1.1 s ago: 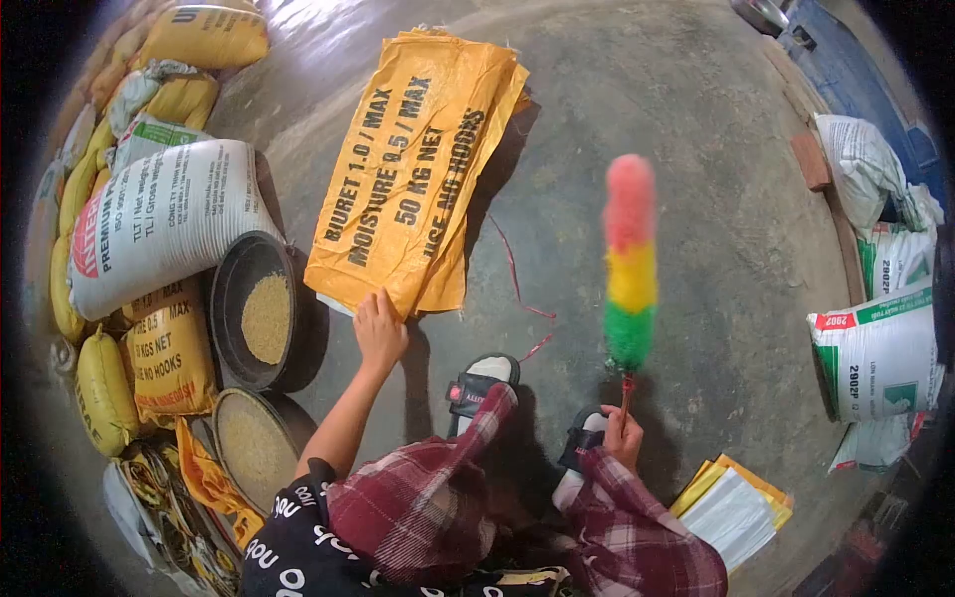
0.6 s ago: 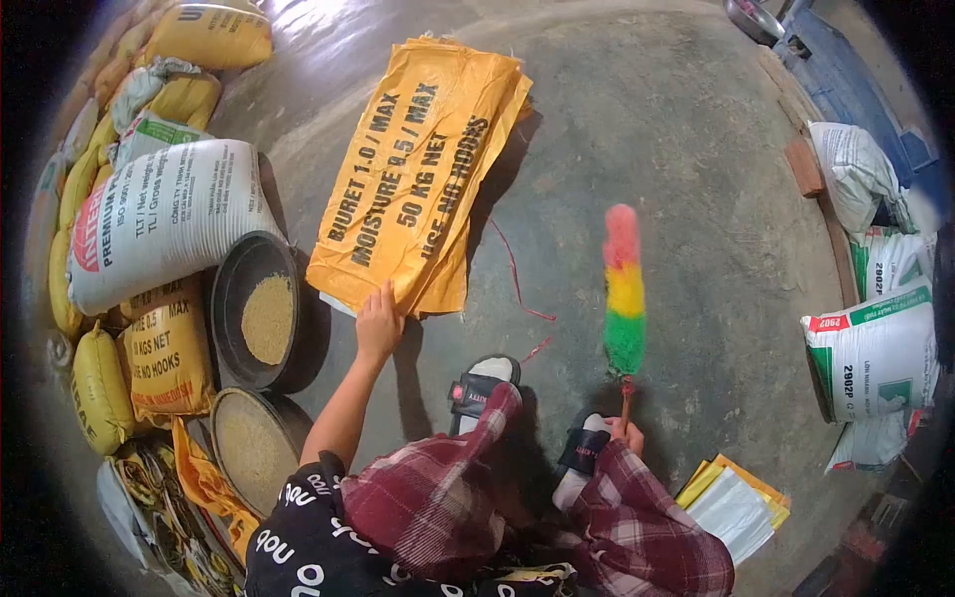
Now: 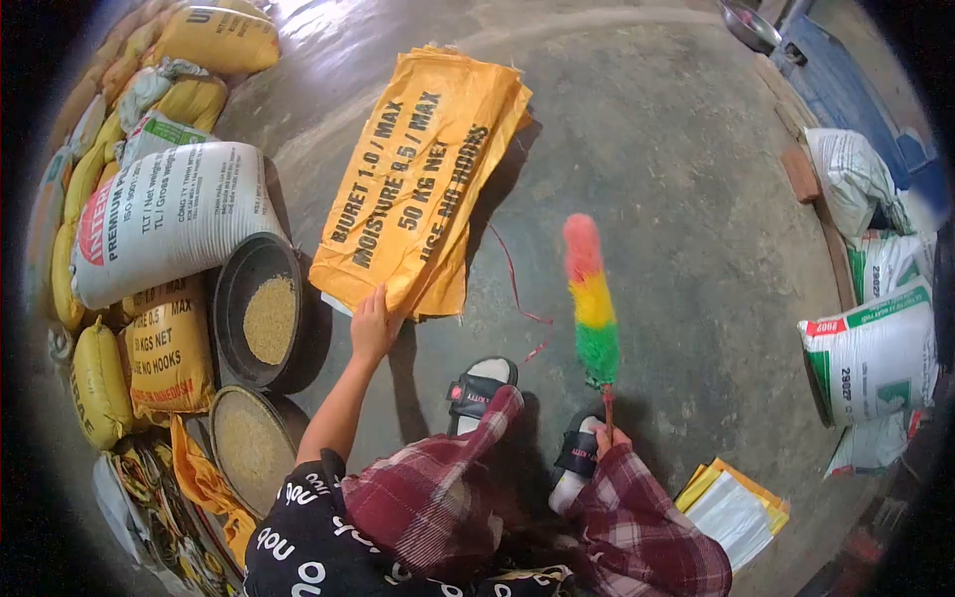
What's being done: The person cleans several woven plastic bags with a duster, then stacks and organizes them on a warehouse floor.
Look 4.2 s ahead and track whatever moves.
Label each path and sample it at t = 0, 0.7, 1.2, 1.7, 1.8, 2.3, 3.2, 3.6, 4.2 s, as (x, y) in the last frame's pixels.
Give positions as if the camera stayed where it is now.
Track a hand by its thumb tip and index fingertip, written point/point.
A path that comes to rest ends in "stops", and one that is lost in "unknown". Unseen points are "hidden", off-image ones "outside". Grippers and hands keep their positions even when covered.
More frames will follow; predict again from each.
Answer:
multicolored feather duster: (592, 304) (577, 313) (666, 298) (740, 346) (604, 330) (786, 378) (698, 398) (769, 417) (588, 366)
yellow woven urea bag: (413, 182) (358, 147) (643, 177) (637, 304) (651, 306) (653, 319) (707, 300) (687, 304) (682, 306)
left hand: (391, 314)/(380, 284) (273, 208)/(265, 201) (519, 270)/(531, 253) (544, 383)/(558, 370) (541, 383)/(551, 374) (549, 373)/(552, 357) (615, 354)/(642, 351) (546, 335)/(561, 330) (567, 366)/(570, 362)
right hand: (595, 432)/(594, 431) (598, 437)/(596, 436) (680, 400)/(662, 406) (679, 448)/(670, 452) (648, 442)/(647, 446) (728, 442)/(717, 451) (716, 455)/(710, 472) (729, 495)/(713, 509) (640, 457)/(642, 464)

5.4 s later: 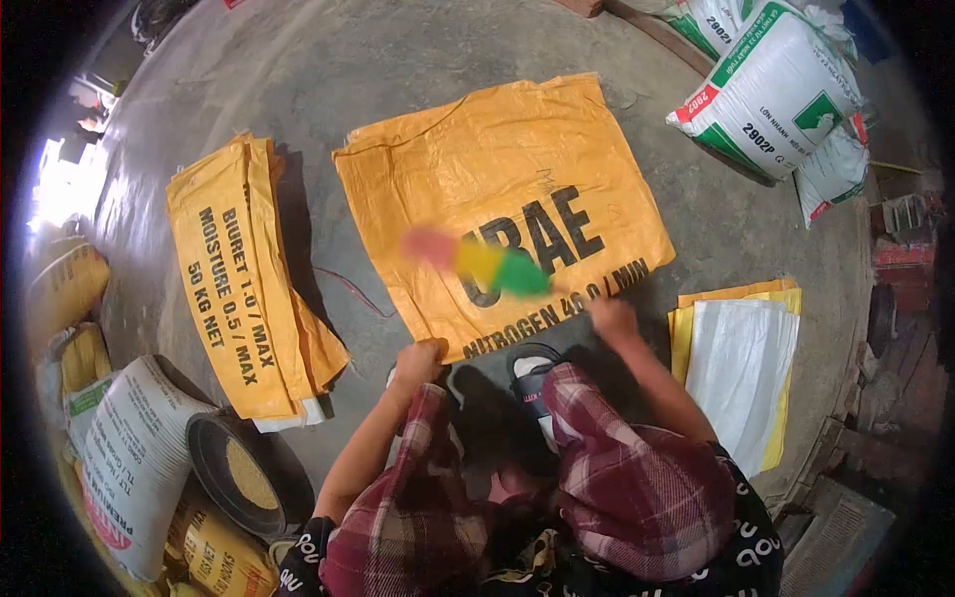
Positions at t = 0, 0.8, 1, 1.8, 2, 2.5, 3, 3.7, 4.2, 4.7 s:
multicolored feather duster: (480, 264) (497, 144) (473, 153) (491, 230) (673, 170) (647, 168) (627, 176) (653, 162) hidden (609, 125)
yellow woven urea bag: (503, 216) (502, 222) (502, 221) (515, 224) (515, 227) (515, 223) (491, 219) (494, 214) (671, 77) (494, 191)
left hand: (439, 358)/(438, 356) (441, 368)/(434, 360) (439, 366)/(436, 359) (437, 365)/(434, 358) (439, 364)/(434, 357) (437, 365)/(433, 357) (439, 361)/(441, 347) (438, 345)/(440, 329) unknown
right hand: (592, 304)/(600, 305) (564, 227)/(570, 242) (551, 240)/(558, 250) (607, 263)/(614, 273) (666, 251)/(665, 262) (660, 264)/(661, 263) (656, 297)/(651, 314) (664, 295)/(654, 315) (840, 369)/(805, 372) (663, 277)/(652, 305)

